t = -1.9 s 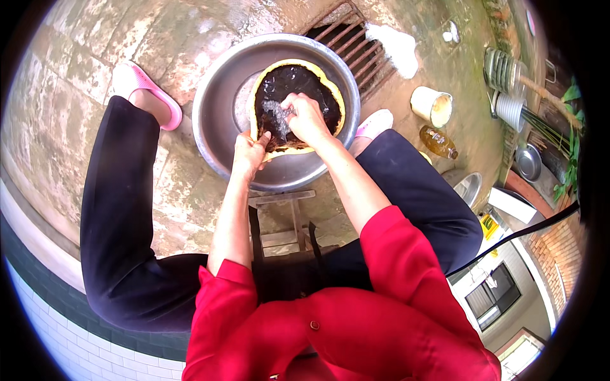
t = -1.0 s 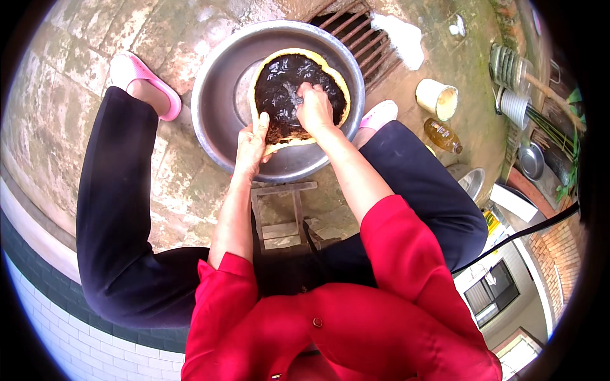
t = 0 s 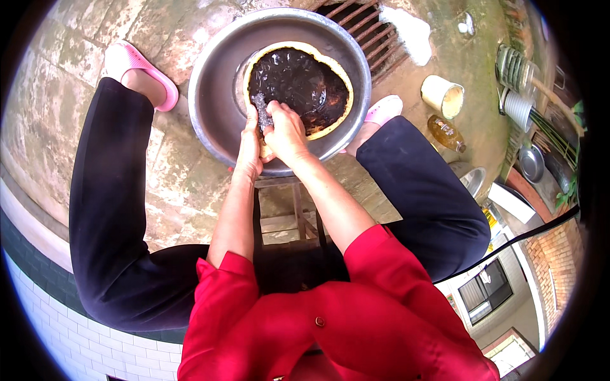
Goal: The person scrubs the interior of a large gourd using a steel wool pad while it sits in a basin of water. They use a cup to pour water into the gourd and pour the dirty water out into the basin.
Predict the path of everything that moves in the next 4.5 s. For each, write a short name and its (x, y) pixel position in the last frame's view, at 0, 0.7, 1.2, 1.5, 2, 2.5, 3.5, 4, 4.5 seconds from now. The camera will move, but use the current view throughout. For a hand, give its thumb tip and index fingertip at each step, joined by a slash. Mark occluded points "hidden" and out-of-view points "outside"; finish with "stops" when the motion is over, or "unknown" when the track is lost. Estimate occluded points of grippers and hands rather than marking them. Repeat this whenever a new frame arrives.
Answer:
large hollow yellow gourd half: (297, 91) (305, 91) (310, 91) (307, 91) (313, 96) (311, 95) (294, 95) (296, 96) (308, 107)
grey steel wool pad: (263, 111) (276, 107) (306, 88) (274, 112) (305, 103) (316, 90) (287, 111) (292, 117) (296, 124)
left hand: (250, 105)/(273, 112) (254, 99)/(276, 122) (263, 99)/(284, 123) (259, 100)/(275, 127) (275, 105)/(282, 122) (280, 111)/(282, 123) (276, 110)/(274, 113) (277, 114)/(279, 115) (282, 116)/(281, 121)
right hand: (270, 126)/(270, 113) (278, 119)/(283, 108) (304, 99)/(311, 88) (274, 122)/(279, 112) (299, 110)/(304, 104) (318, 103)/(320, 92) (287, 117)/(289, 112) (312, 87)/(313, 79) (293, 130)/(296, 121)

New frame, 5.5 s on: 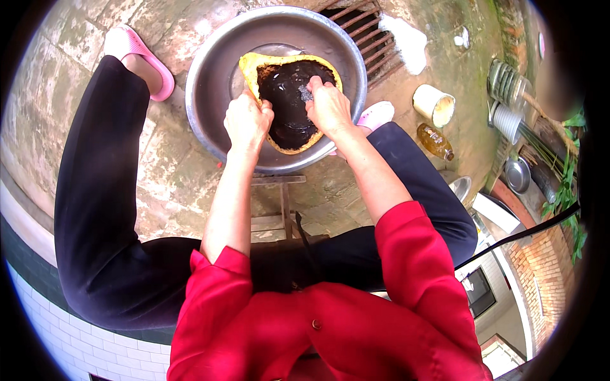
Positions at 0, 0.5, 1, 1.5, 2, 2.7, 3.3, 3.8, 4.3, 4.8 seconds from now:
large hollow yellow gourd half: (293, 100) (278, 96) (286, 101) (288, 111) (291, 120) (245, 114) (232, 123) (244, 112) (257, 102) (239, 105)
grey steel wool pad: (306, 93) (300, 92) (285, 114) (283, 124) (265, 130) (239, 141) (252, 124) (266, 125) (286, 123) (252, 93)
left hand: (264, 103)/(255, 103) (250, 95)/(243, 80) (249, 95)/(249, 78) (248, 103)/(255, 82) (256, 114)/(260, 93) (206, 105)/(208, 84) (207, 132)/(201, 123) (217, 120)/(206, 108) (229, 117)/(218, 106) (206, 115)/(202, 106)
right hand: (313, 102)/(314, 87) (304, 100)/(305, 85) (285, 125)/(286, 120) (286, 131)/(284, 125) (254, 156)/(257, 145) (241, 155)/(241, 137) (251, 134)/(254, 117) (262, 134)/(267, 118) (282, 132)/(290, 111) (270, 102)/(260, 85)

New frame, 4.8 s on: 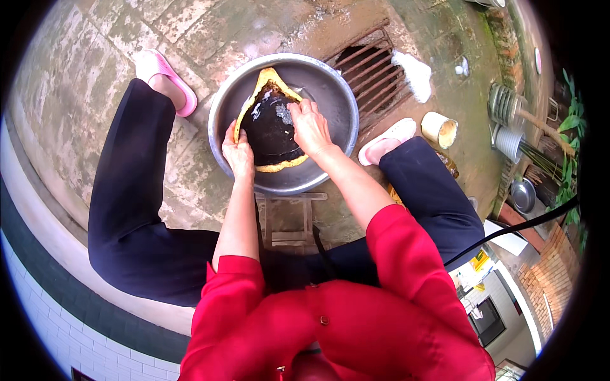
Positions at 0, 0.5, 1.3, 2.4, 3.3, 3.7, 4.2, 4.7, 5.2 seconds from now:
large hollow yellow gourd half: (272, 124) (275, 131) (278, 135) (291, 139) (293, 142) (296, 143) (295, 135) (276, 123) (263, 146)
grey steel wool pad: (285, 113) (258, 141) (264, 156) (290, 128) (298, 145) (300, 162) (324, 152) (286, 163) (266, 169)
left hand: (242, 130)/(238, 122) (240, 138)/(238, 130) (246, 144)/(242, 138) (257, 140)/(255, 136) (259, 136)/(256, 131) (265, 132)/(261, 126) (263, 140)/(257, 132) (266, 106)/(259, 108) (286, 99)/(278, 96)
right hand: (300, 123)/(293, 107) (263, 149)/(255, 138) (267, 162)/(261, 157) (283, 134)/(287, 125) (298, 156)/(299, 153) (302, 163)/(299, 162) (321, 155)/(325, 149) (283, 173)/(288, 157) (275, 180)/(273, 170)

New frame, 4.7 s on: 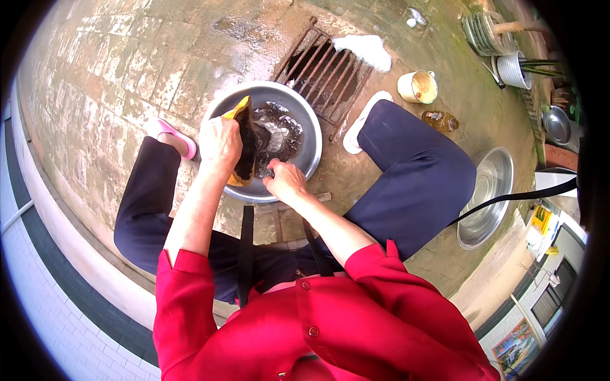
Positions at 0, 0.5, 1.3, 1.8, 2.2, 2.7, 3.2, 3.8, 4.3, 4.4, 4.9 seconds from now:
large hollow yellow gourd half: (241, 141) (229, 160) (252, 104) (258, 94) (261, 99) (229, 92) (227, 91) (229, 95) (240, 95) (242, 95) (251, 95)
grey steel wool pad: (268, 172) (248, 180) (302, 153) (309, 152) (316, 152) (307, 154) (294, 166) (286, 163) (299, 155) (301, 156) (309, 159)
left hand: (227, 131)/(225, 134) (231, 120)/(228, 121) (217, 150)/(214, 133) (228, 147)/(218, 130) (246, 143)/(232, 121) (240, 132)/(237, 121) (239, 130)/(246, 123) (241, 132)/(240, 129) (238, 131)/(233, 123) (238, 131)/(233, 123) (243, 133)/(243, 126)
right hand: (266, 180)/(270, 167) (258, 187)/(257, 180) (302, 145)/(299, 129) (312, 134)/(308, 129) (315, 135)/(312, 125) (315, 128)/(308, 137) (292, 132)/(289, 148) (277, 140)/(279, 145) (291, 134)/(295, 136) (292, 133)/(296, 137) (297, 135)/(298, 143)

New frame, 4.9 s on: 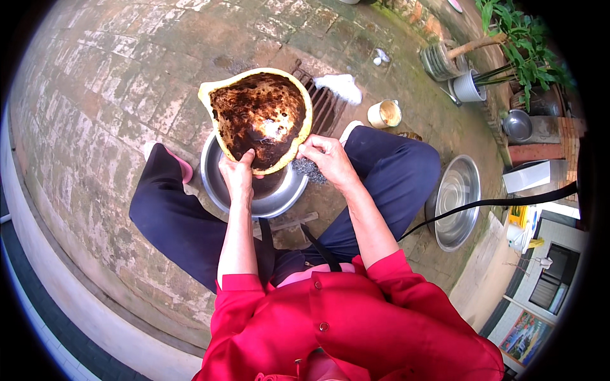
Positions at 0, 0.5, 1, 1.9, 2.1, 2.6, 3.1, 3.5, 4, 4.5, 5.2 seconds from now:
large hollow yellow gourd half: (258, 118) (270, 115) (261, 118) (285, 149) (299, 165) (270, 129) (269, 125) (269, 146) (278, 154) (280, 159) (277, 168)
grey steel wool pad: (309, 169) (312, 168) (310, 165) (266, 172) (272, 170) (260, 161) (244, 138) (246, 185) (254, 156) (262, 170) (252, 194)
left hand: (251, 150)/(250, 145) (249, 145)/(241, 136) (251, 156)/(253, 144) (241, 163)/(238, 146) (251, 160)/(249, 149) (241, 154)/(244, 150) (224, 143)/(236, 139) (228, 155)/(230, 152) (234, 149)/(232, 142) (236, 151)/(234, 145) (236, 156)/(232, 150)
right hand: (299, 149)/(299, 156) (302, 142)/(300, 142) (305, 150)/(306, 148) (267, 174)/(268, 168) (267, 175)/(270, 167) (265, 165)/(263, 152) (246, 151)/(243, 138) (254, 185)/(248, 181) (267, 165)/(260, 155) (272, 172)/(268, 162) (262, 198)/(260, 190)

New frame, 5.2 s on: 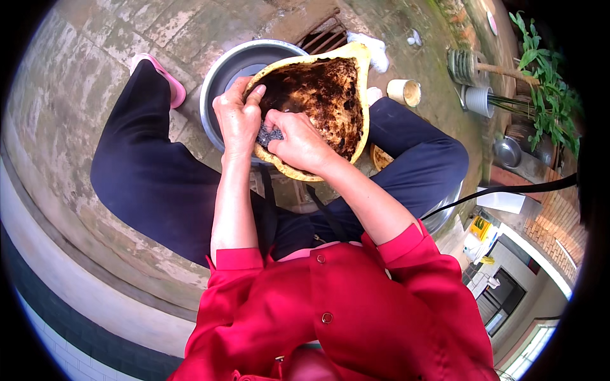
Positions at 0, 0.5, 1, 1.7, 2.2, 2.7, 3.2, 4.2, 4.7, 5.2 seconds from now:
large hollow yellow gourd half: (309, 111) (313, 109) (314, 114) (308, 78) (295, 71) (281, 76) (258, 75) (307, 70) (304, 64) (287, 72)
grey steel wool pad: (270, 135) (273, 133) (276, 141) (431, 86) (376, 132) (322, 153) (286, 147) (323, 152) (314, 140) (305, 139)
left hand: (262, 84)/(258, 76) (260, 86)/(257, 78) (263, 86)/(259, 80) (250, 69)/(246, 64) (237, 73)/(233, 71) (225, 69)/(222, 70) (218, 70)/(213, 65) (273, 99)/(267, 90) (263, 104)/(260, 94) (295, 126)/(293, 118)
right hand: (281, 143)/(280, 133) (284, 145)/(280, 133) (289, 146)/(287, 138) (436, 102)/(443, 54) (380, 103)/(371, 110) (308, 112)/(319, 130) (293, 117)/(294, 124) (326, 119)/(324, 127) (324, 111)/(323, 118) (318, 113)/(320, 113)

